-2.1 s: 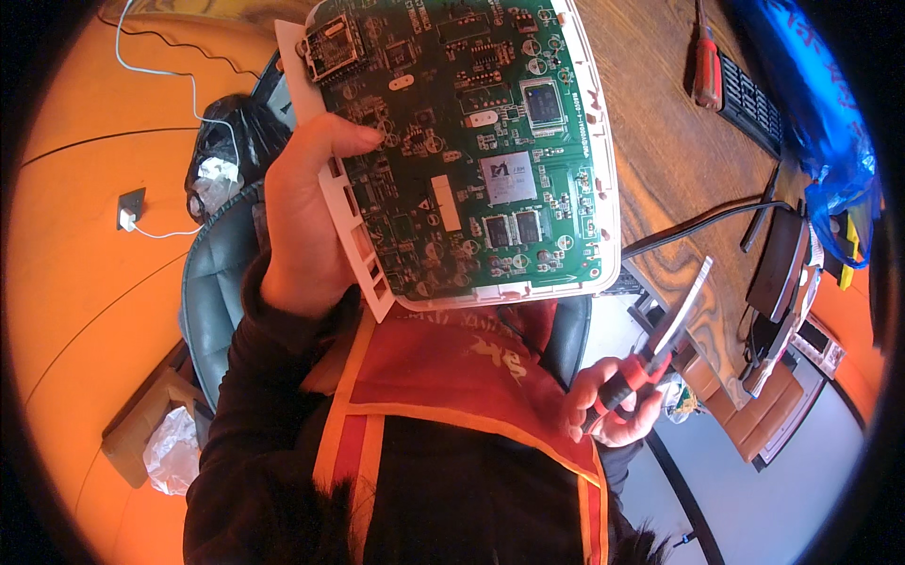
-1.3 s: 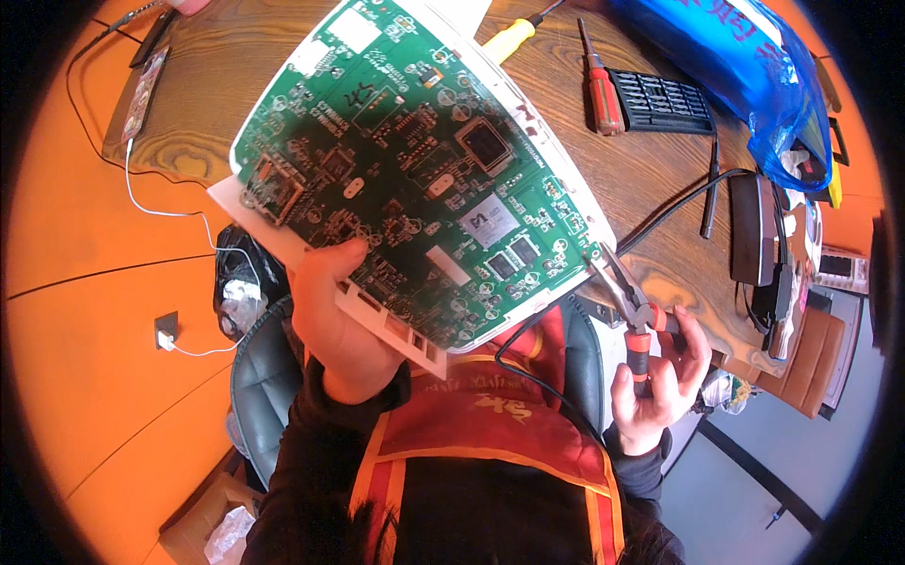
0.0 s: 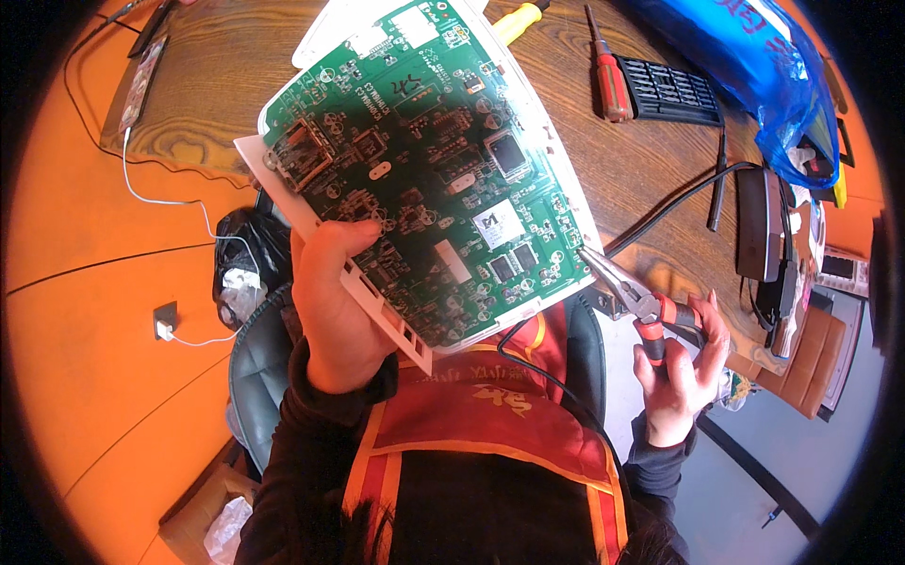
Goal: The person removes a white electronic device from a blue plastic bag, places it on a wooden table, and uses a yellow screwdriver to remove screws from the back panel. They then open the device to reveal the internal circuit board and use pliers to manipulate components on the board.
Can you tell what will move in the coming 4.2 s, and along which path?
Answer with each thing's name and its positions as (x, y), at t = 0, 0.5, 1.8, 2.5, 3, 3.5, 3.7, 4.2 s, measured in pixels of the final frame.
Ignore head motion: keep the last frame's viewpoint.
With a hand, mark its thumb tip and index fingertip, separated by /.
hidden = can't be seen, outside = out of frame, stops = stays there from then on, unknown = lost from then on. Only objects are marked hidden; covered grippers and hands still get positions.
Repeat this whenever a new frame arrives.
white device with exposed green circuit board: (424, 172) (441, 185) (485, 206) (484, 186) (526, 208) (501, 190) (482, 174) (487, 182)
red and black needle-nose pliers: (646, 307) (637, 309) (647, 327) (631, 359) (643, 398) (678, 358) (674, 359) (681, 368)
left hand: (339, 224)/(370, 180) (379, 229)/(387, 164) (424, 208)/(448, 158) (405, 199)/(424, 158) (439, 199)/(478, 178) (407, 201)/(427, 145) (397, 201)/(418, 149) (387, 208)/(415, 159)
right hand: (630, 346)/(667, 349) (639, 333)/(684, 283) (656, 350)/(678, 306) (593, 415)/(612, 383) (639, 477)/(600, 447) (684, 431)/(633, 414) (669, 434)/(623, 413) (637, 434)/(617, 393)

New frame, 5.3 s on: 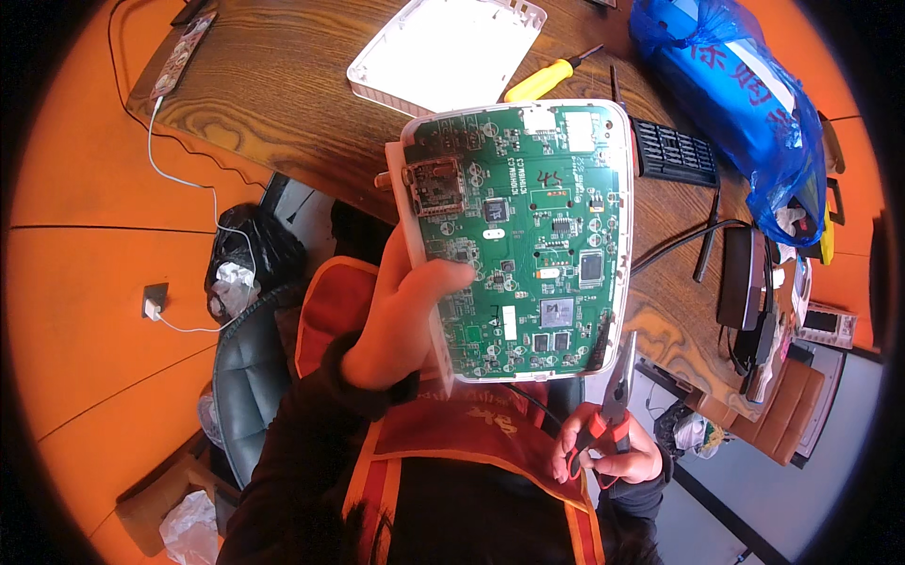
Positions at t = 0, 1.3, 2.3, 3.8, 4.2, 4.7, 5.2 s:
white device with exposed green circuit board: (516, 240) (455, 229) (437, 227) (488, 287) stops
red and black needle-nose pliers: (615, 405) (709, 393) (649, 303) (735, 389) (677, 279) (638, 265) (631, 274)
left hand: (463, 272)/(478, 201) (428, 259)/(425, 207) (432, 260)/(413, 205) (425, 288)/(447, 226) (458, 305)/(456, 232) (463, 312)/(461, 243) (466, 307)/(462, 238)
right hand: (598, 472)/(566, 447) (667, 366)/(696, 348) (572, 283)/(606, 260) (696, 378)/(712, 354) (693, 297)/(697, 250) (662, 273)/(661, 235) (659, 282)/(655, 244)

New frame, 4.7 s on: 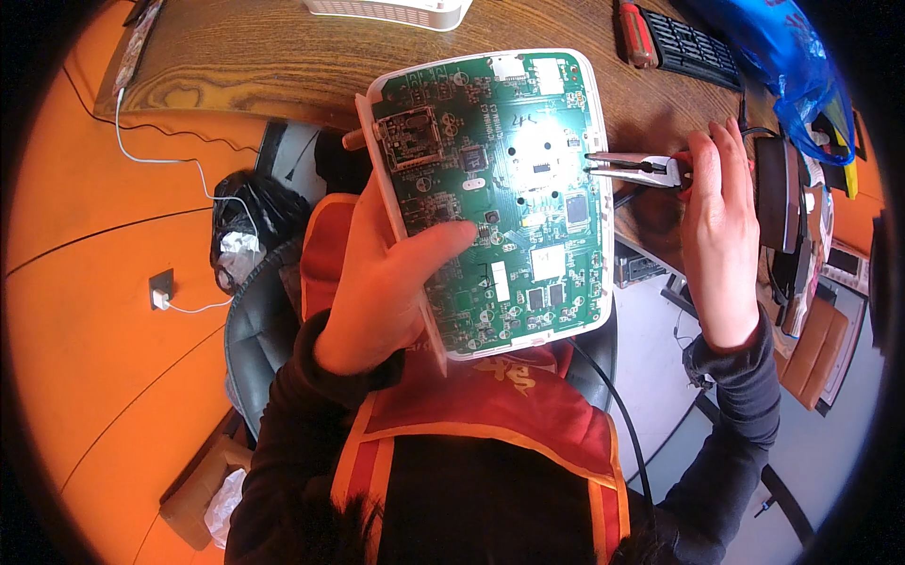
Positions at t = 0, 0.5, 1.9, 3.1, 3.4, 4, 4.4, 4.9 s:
white device with exposed green circuit board: (495, 201) (494, 197) (491, 197) (482, 192) (487, 197) (492, 194) (516, 213) (490, 190)
red and black needle-nose pliers: (669, 171) (662, 181) (680, 186) (678, 182) (672, 180) (677, 198) (723, 210) (703, 188)
left hand: (469, 230)/(458, 151) (472, 223)/(459, 146) (468, 228)/(454, 156) (463, 226)/(458, 160) (467, 230)/(459, 159) (479, 236)/(459, 157) (493, 250)/(493, 165) (470, 226)/(463, 153)
right hand: (696, 180)/(692, 136) (694, 191)/(687, 145) (710, 190)/(698, 148) (703, 201)/(690, 152) (697, 188)/(691, 143) (696, 205)/(695, 178) (691, 206)/(700, 198) (721, 204)/(716, 170)

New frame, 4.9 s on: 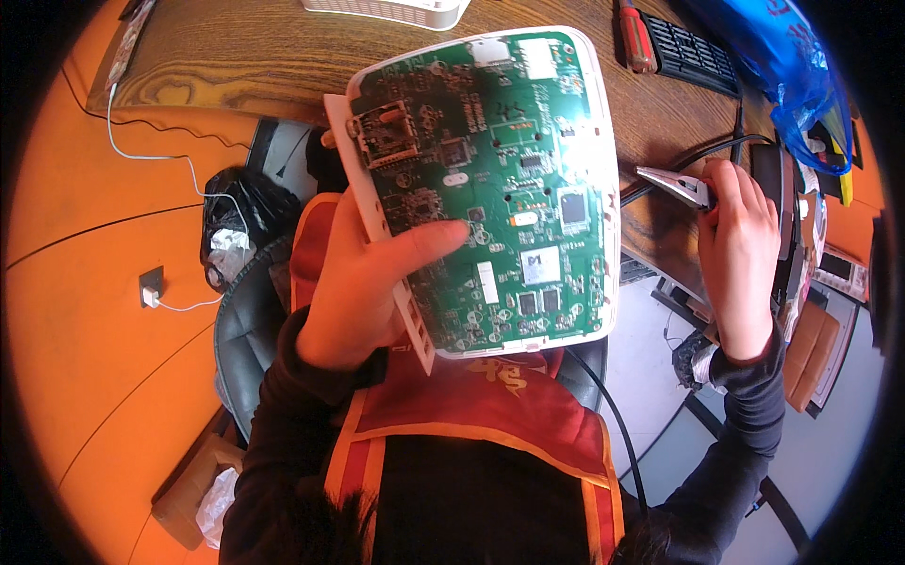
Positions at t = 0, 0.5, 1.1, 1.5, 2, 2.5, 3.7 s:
white device with exposed green circuit board: (484, 194) (461, 179) (492, 192) (513, 210) (506, 208) hidden (530, 258)
red and black needle-nose pliers: (697, 194) (693, 191) (727, 263) (707, 229) (712, 234) (688, 217) (761, 212)
left hand: (462, 231)/(456, 155) (430, 218)/(425, 148) (471, 234)/(467, 153) (491, 257)/(476, 173) (486, 254)/(478, 170) unknown
right hand: (715, 210)/(711, 176) (730, 196)/(718, 158) (762, 247)/(761, 237) (745, 209)/(740, 183) (749, 207)/(743, 181) (727, 210)/(722, 154) (748, 207)/(755, 183)

